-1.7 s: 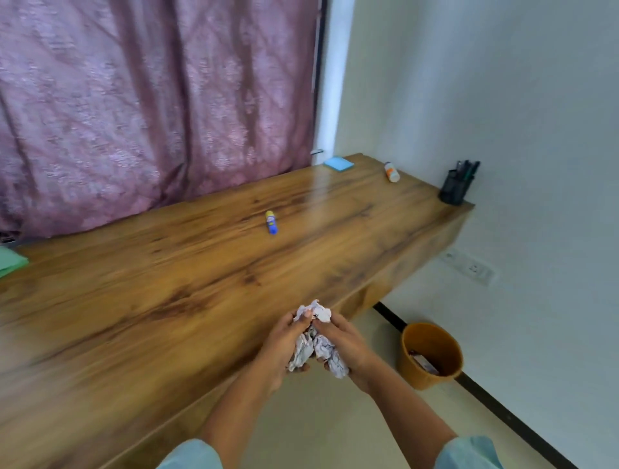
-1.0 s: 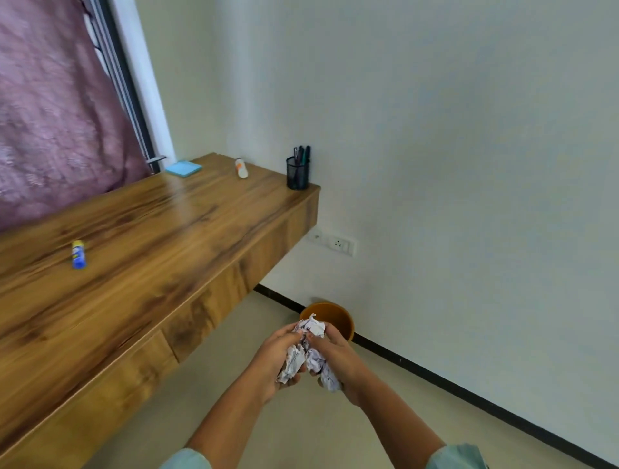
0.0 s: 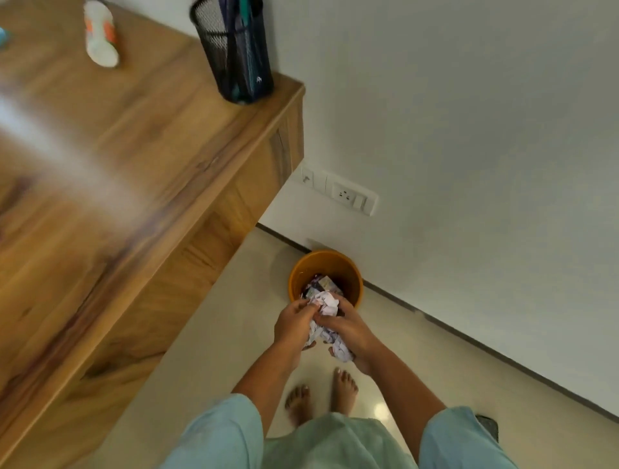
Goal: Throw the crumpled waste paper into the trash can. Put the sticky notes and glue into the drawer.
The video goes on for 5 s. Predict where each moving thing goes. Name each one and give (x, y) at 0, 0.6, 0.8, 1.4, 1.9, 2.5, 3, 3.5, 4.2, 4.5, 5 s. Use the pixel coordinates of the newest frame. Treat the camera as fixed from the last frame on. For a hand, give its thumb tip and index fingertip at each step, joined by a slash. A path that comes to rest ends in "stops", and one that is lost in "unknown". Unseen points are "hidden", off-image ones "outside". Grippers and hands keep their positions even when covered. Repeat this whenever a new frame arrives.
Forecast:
crumpled white waste paper: (326, 322) (330, 321) (329, 314) (316, 296) stops
left hand: (317, 304)/(318, 305) (322, 295)/(318, 295) (324, 296)/(318, 293) (308, 298)/(311, 293) (285, 285)/(291, 280) (161, 307)/(170, 295) outside unknown
right hand: (315, 322)/(321, 300) (323, 295)/(325, 300) (332, 296)/(334, 296) (329, 299)/(329, 296) (297, 288)/(291, 287) (201, 283)/(192, 277) outside outside outside unknown

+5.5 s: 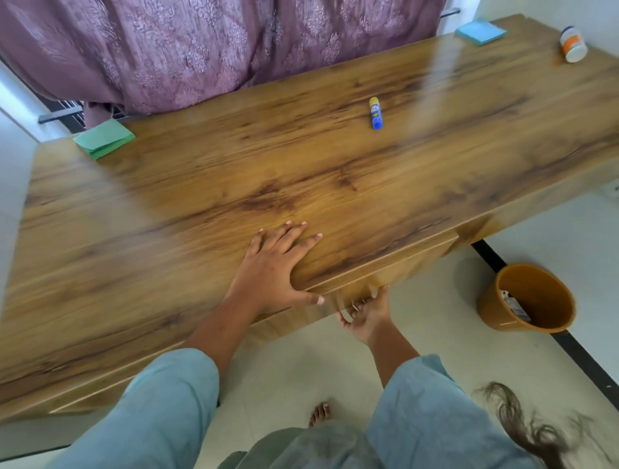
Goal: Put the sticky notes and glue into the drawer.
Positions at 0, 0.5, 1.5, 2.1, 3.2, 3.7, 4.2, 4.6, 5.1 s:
wooden desk drawer: (271, 324) (259, 352) (292, 402) (288, 378) hidden hidden hidden (270, 345) (270, 345)
green sticky note pad: (104, 138) (104, 138) (104, 138) (104, 138) (104, 138) (100, 138) (128, 152) (193, 221) (320, 354)
left hand: (325, 295)/(319, 229) (359, 346)/(348, 290) outside/(413, 463) outside (141, 240)/(118, 220) (120, 152)/(78, 138) (122, 167)/(107, 156) (170, 252)/(175, 236) (323, 412)/(322, 402)
right hand: (384, 283)/(356, 289) (489, 264)/(505, 259) (503, 441)/(491, 428) (480, 447)/(471, 418) (168, 244)/(178, 209) (125, 150)/(118, 128) (133, 169)/(140, 150) (202, 223)/(200, 222) (355, 369)/(341, 365)

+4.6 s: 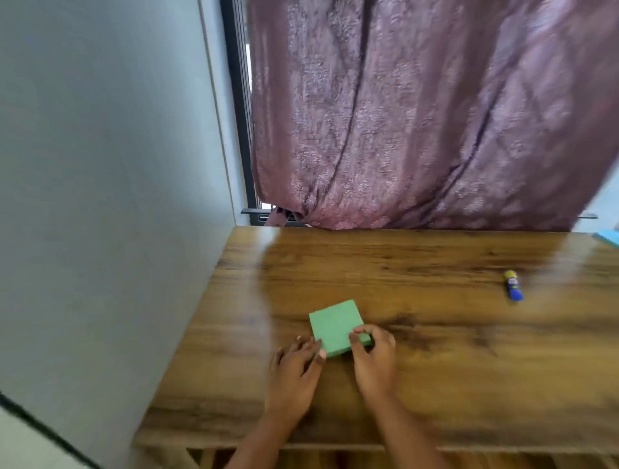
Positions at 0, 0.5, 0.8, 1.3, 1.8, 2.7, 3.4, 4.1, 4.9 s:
green sticky note pad: (339, 327) outside outside outside outside outside hidden hidden hidden
left hand: (321, 348)/(323, 334) outside outside outside outside outside outside outside outside/(601, 238)
right hand: (350, 333)/(352, 332) outside outside outside outside outside outside outside outside

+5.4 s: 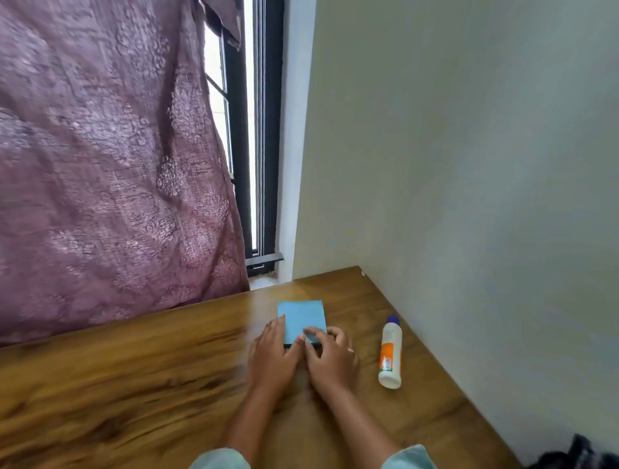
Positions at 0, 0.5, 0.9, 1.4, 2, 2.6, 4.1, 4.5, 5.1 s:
blue sticky note pad: (302, 321) outside outside hidden hidden hidden hidden hidden hidden
left hand: (300, 329)/(281, 309) outside outside unknown
right hand: (305, 338)/(305, 328) outside/(364, 468) outside unknown

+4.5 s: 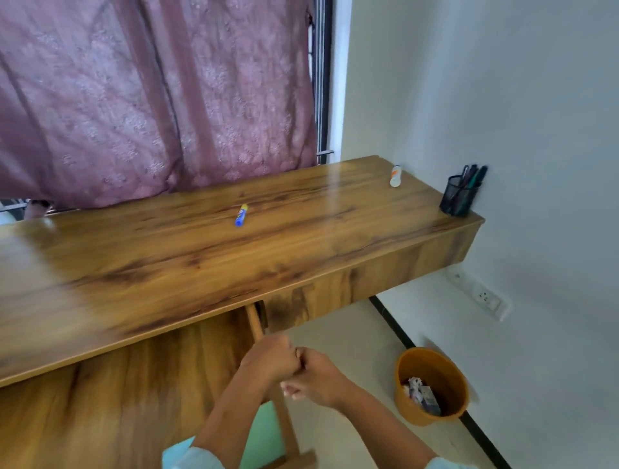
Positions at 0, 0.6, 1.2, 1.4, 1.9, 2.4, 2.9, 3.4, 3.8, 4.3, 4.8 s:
white glue bottle with orange label: (396, 176) (396, 176) (396, 176) (396, 176) (397, 166) (363, 184) (312, 198) (315, 207) (333, 228) (305, 312) (199, 407)
blue glue stick with yellow cap: (241, 215) (241, 215) (241, 215) (241, 215) (241, 215) (241, 215) (242, 214) (279, 222) (286, 236) (243, 311) outside
left hand: (297, 353)/(292, 361) (390, 269)/(390, 267) (361, 206)/(363, 203) (363, 192)/(365, 194) (366, 186)/(368, 186) (353, 192)/(356, 187) (252, 222)/(237, 218) (278, 224)/(271, 222) (293, 231)/(280, 238) (251, 316)/(255, 323) outside
right hand: (284, 384)/(282, 376) (382, 274)/(377, 270) (384, 198)/(385, 189) (380, 191)/(384, 178) (388, 176)/(393, 169) (362, 189)/(362, 185) (305, 201)/(306, 202) (305, 212)/(306, 211) (317, 228)/(324, 231) (287, 317)/(292, 310) (164, 390)/(180, 399)

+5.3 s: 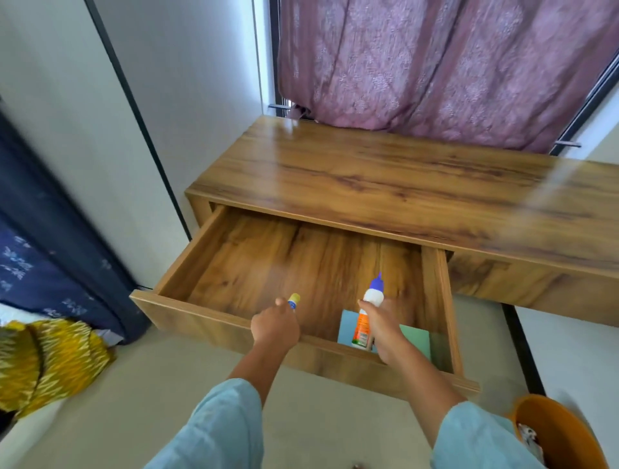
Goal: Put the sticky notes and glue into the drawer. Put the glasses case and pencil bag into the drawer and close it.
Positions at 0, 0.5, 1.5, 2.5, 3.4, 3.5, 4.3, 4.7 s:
white glue bottle with orange label: (368, 312) (321, 308) (320, 310) (320, 309) (318, 309) (318, 308) hidden hidden
left hand: (290, 307)/(280, 306) (288, 298)/(275, 296) (289, 317)/(281, 308) (291, 321)/(287, 291) (296, 320)/(287, 294) (301, 309)/(289, 289) outside outside
right hand: (359, 301)/(367, 302) (310, 291)/(319, 297) (309, 326)/(326, 290) (312, 331)/(310, 323) (318, 326)/(316, 315) (324, 320)/(322, 308) outside outside

